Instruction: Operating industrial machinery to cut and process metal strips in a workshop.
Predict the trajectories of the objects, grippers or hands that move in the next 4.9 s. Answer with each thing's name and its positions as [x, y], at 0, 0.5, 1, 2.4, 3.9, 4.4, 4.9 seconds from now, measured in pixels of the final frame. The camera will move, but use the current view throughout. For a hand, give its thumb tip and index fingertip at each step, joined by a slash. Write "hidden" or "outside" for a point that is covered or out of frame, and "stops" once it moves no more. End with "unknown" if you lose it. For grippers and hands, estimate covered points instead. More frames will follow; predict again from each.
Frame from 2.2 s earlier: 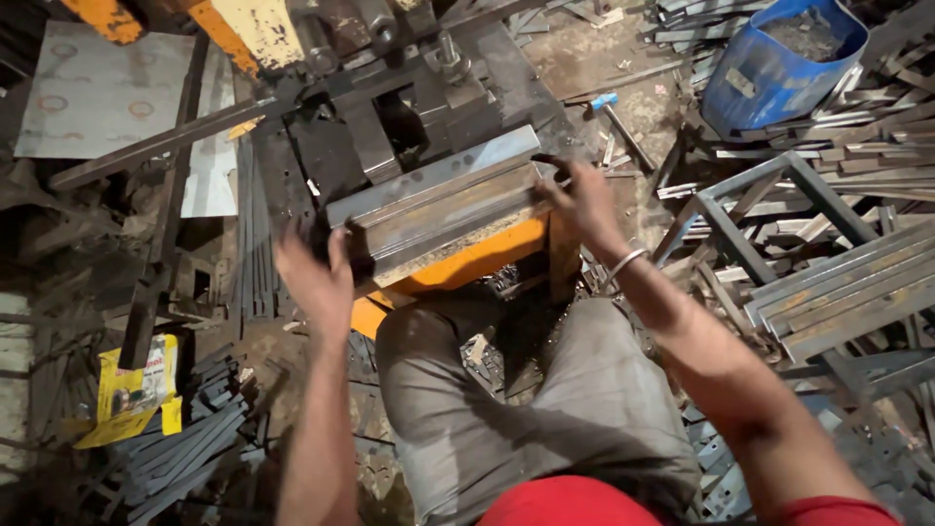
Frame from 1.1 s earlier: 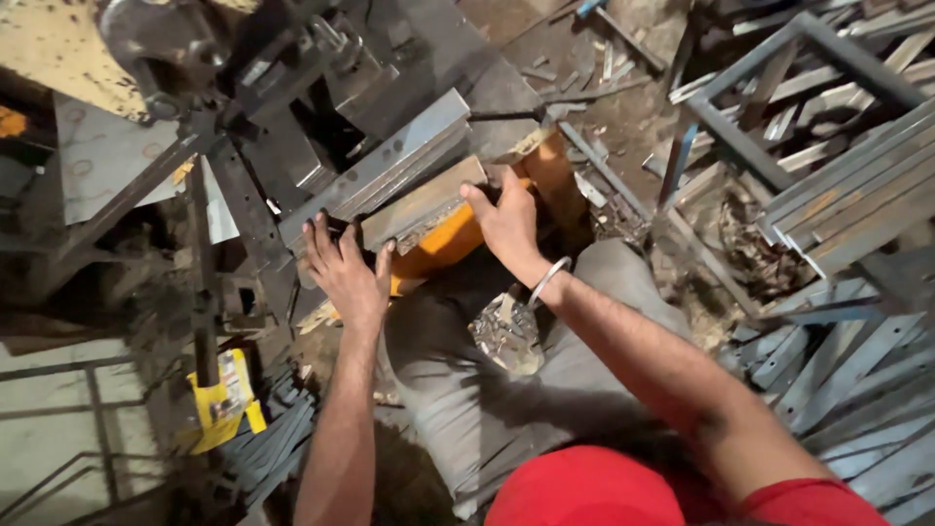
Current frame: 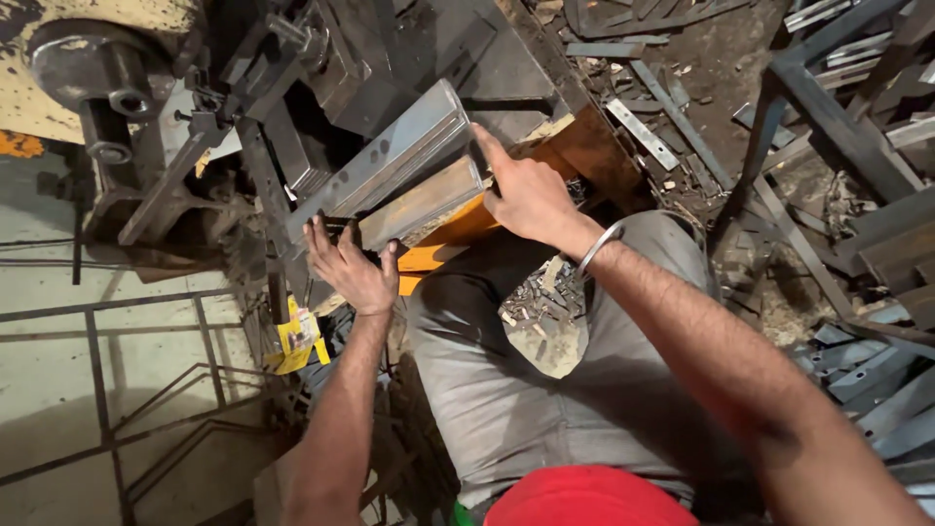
right hand: [487, 197]/[484, 117] [486, 196]/[477, 111] [491, 197]/[472, 112] [498, 192]/[470, 116] [498, 187]/[473, 109] [496, 182]/[465, 105] [495, 180]/[468, 102]

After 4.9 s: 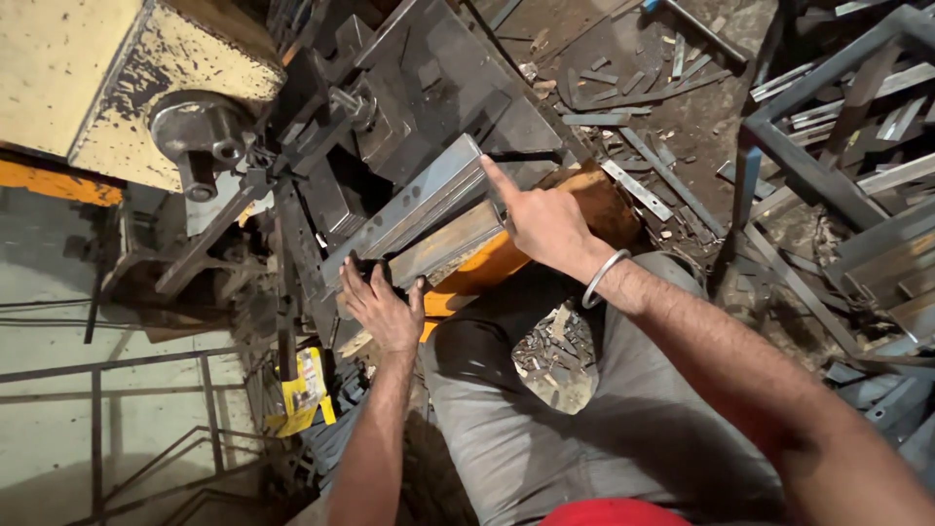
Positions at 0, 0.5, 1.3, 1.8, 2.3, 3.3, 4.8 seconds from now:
stack of rusty metal strips: [443, 245] [443, 245] [443, 245] [443, 245] [443, 245] [443, 245] [463, 235]
left hand: [421, 276]/[377, 264] [423, 276]/[379, 265] [423, 279]/[371, 259] [423, 278]/[370, 259] [422, 277]/[370, 257] [437, 276]/[388, 253] [449, 273]/[412, 244]
right hand: [517, 218]/[493, 151] [515, 215]/[491, 150] [513, 218]/[488, 150] [509, 227]/[485, 151] [510, 219]/[483, 148] [530, 223]/[530, 190] [512, 192]/[536, 194]

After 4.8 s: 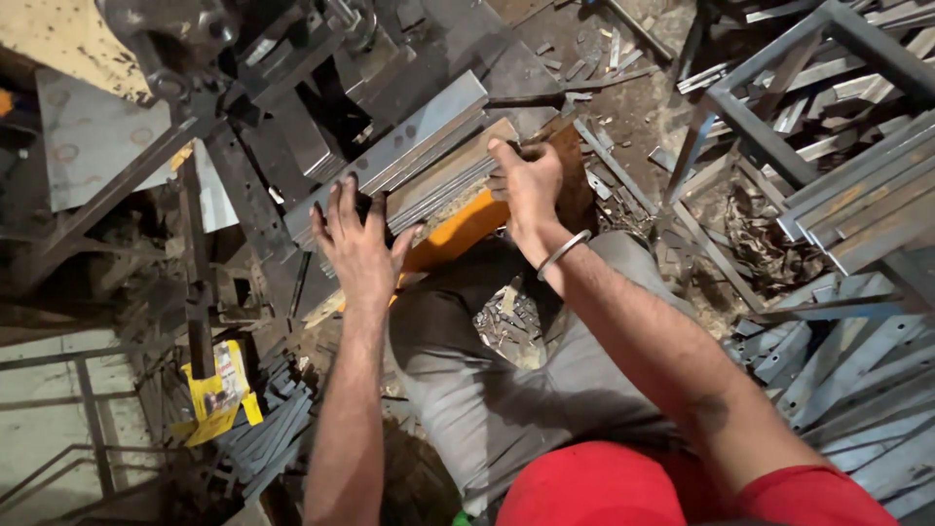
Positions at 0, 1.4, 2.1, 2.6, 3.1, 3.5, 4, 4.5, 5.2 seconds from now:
right hand: [494, 141]/[514, 148] [532, 129]/[528, 125] [534, 132]/[528, 128] [520, 174]/[524, 133] [521, 181]/[524, 131] [514, 180]/[519, 130] [513, 175]/[523, 127] [519, 180]/[519, 121] [519, 161]/[516, 120]

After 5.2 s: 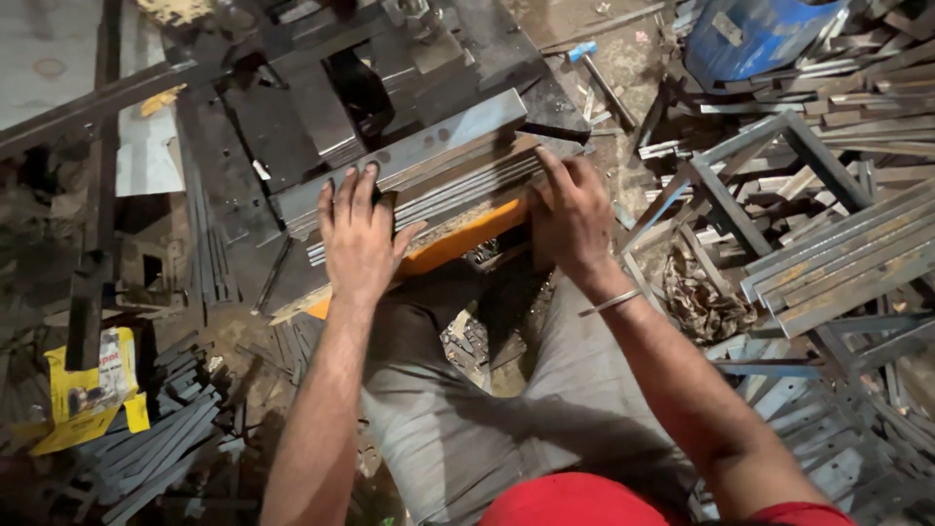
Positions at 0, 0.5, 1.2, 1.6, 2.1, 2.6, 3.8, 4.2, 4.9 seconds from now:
stack of rusty metal strips: [431, 194] [450, 187] [403, 191] [391, 195] [418, 186] [447, 204] [447, 204] [447, 204] [434, 207]
bundle of flat steel strips: [859, 281] [859, 281] [859, 281] [866, 251] [844, 266] [819, 281] [199, 241] [214, 285] [380, 240]
left hand: [420, 227]/[385, 196] [423, 227]/[388, 210] [345, 247]/[316, 232] [347, 219]/[314, 202] [369, 242]/[334, 228] [426, 248]/[401, 228] [257, 228]/[214, 171] [252, 222]/[247, 221] [383, 247]/[409, 256]
right hand: [533, 185]/[542, 147] [530, 176]/[535, 157] [700, 228]/[728, 218] [800, 234]/[835, 267] [812, 251]/[806, 265] [790, 265]/[791, 260] [263, 281]/[251, 221] [298, 305]/[273, 251] [474, 240]/[469, 200]

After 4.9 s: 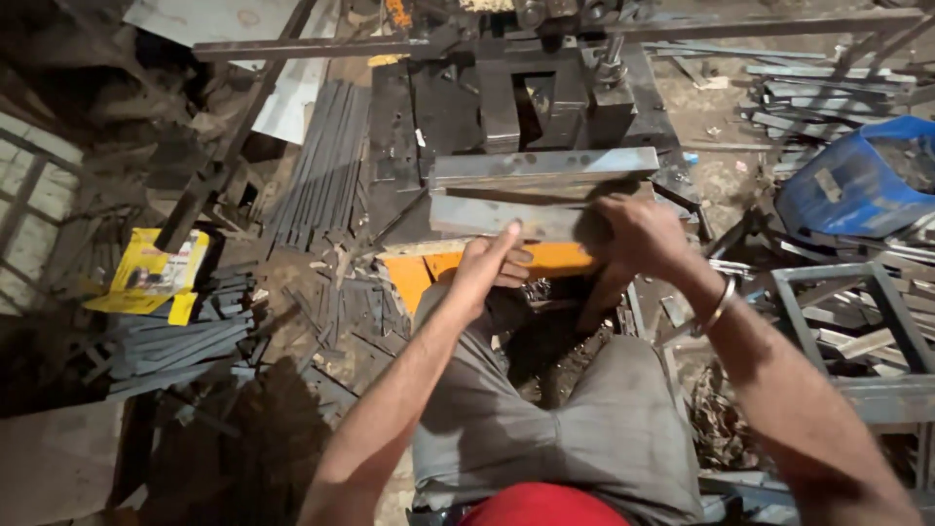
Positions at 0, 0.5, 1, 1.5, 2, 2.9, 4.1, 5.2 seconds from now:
stack of rusty metal strips: [559, 218] [551, 217] [542, 218] [519, 212] [538, 215] [526, 241] stops
bundle of flat steel strips: [526, 219] [562, 199] [565, 192] [540, 190] [557, 195] [531, 203] hidden hidden
bundle of gray rust-streaked steel strips: [877, 402] [877, 402] [877, 402] [857, 377] [853, 390] [653, 274] [537, 214] [560, 203]
left hand: [508, 232]/[519, 251] [510, 226]/[510, 180] [490, 224]/[484, 171] [484, 230]/[474, 185] [485, 223]/[477, 181] [595, 273]/[595, 228] [473, 223]/[469, 218] [460, 167]/[437, 162]
right hand: [588, 256]/[597, 222] [600, 215]/[616, 182] [612, 221]/[663, 168] [857, 375]/[899, 414] [839, 376]/[833, 379] [657, 326]/[656, 284] [614, 226]/[623, 201] [659, 157]/[677, 150]

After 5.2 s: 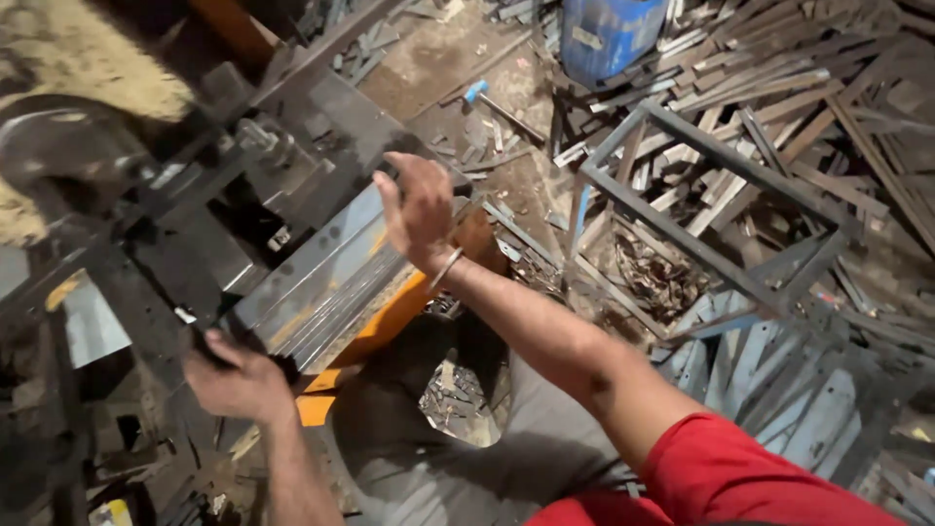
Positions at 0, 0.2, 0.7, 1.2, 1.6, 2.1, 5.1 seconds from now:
bundle of gray rust-streaked steel strips: [329, 282] [328, 280] [337, 291] [353, 299] [346, 304] [349, 264] hidden
left hand: [208, 329]/[191, 333] [200, 327]/[203, 339] [154, 386]/[159, 369] [295, 364]/[210, 364] [186, 370]/[188, 348] [259, 313]/[220, 309] [61, 247]/[46, 238]
right hand: [378, 172]/[389, 152] [379, 174]/[390, 159] [400, 182]/[388, 148] [374, 219]/[368, 164] [395, 214]/[403, 175] [341, 275]/[347, 226] [287, 111]/[301, 104]

